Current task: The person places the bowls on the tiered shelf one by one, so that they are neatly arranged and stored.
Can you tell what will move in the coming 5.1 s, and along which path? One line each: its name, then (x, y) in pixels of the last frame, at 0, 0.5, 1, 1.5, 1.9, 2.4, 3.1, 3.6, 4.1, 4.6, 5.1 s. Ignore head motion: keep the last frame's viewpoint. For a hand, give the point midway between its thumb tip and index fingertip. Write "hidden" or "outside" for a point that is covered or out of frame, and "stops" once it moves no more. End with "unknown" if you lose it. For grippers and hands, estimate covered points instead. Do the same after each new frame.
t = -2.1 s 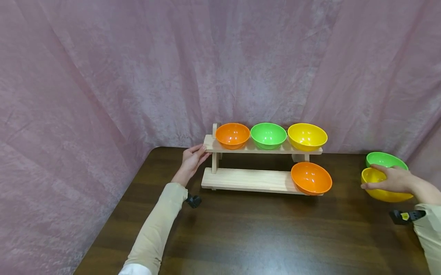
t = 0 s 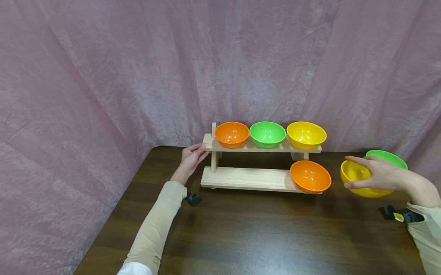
yellow plastic bowl: (366, 179) (360, 178) (352, 179) (341, 179) (328, 178) (312, 176) (298, 176) (291, 175) (282, 177) (277, 180) (274, 177)
right hand: (342, 171) (336, 172) (328, 174) (318, 175) (307, 176) (292, 176) (280, 177) (274, 178) (266, 179) (262, 181) (258, 180)

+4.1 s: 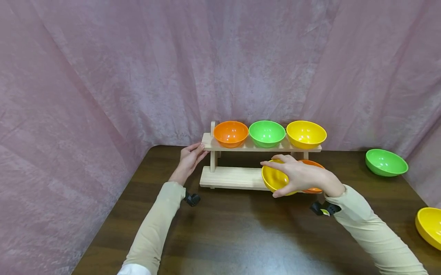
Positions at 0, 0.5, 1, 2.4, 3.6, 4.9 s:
yellow plastic bowl: (281, 177) (276, 179) (273, 177) (270, 174) stops
right hand: (266, 179) (261, 181) (257, 180) (257, 174) (288, 172) (328, 181)

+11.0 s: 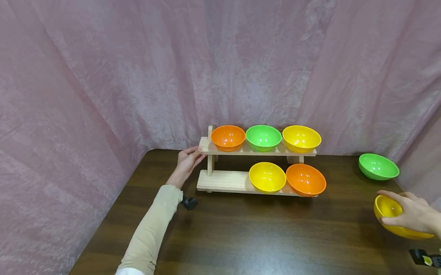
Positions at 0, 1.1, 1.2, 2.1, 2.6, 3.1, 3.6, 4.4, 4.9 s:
yellow plastic bowl: (402, 216) (381, 208) (379, 207) (359, 204) (350, 203) (341, 199) (331, 198) (307, 193) (294, 187)
right hand: (374, 202) (355, 198) (353, 198) (334, 198) (327, 198) (318, 197) (309, 196) (287, 192) (275, 188)

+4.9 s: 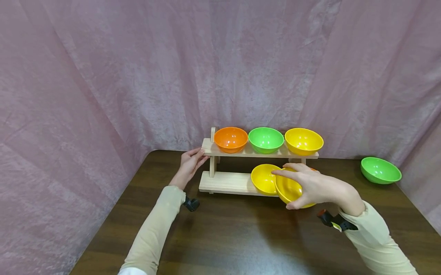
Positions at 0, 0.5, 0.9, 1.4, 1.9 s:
yellow plastic bowl: (296, 189) (284, 186) (276, 184) (266, 182) hidden
right hand: (277, 189) (266, 188) (258, 187) (249, 184) unknown

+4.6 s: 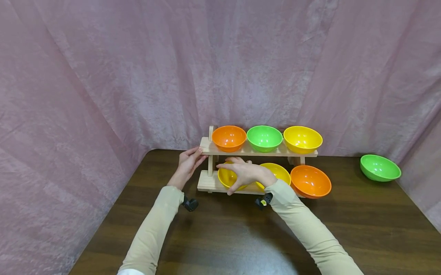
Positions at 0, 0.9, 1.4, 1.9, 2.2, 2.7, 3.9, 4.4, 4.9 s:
right hand: (220, 180) (226, 180) (234, 181) (247, 181) (257, 183) (271, 181) (305, 173) (317, 173) (327, 172)

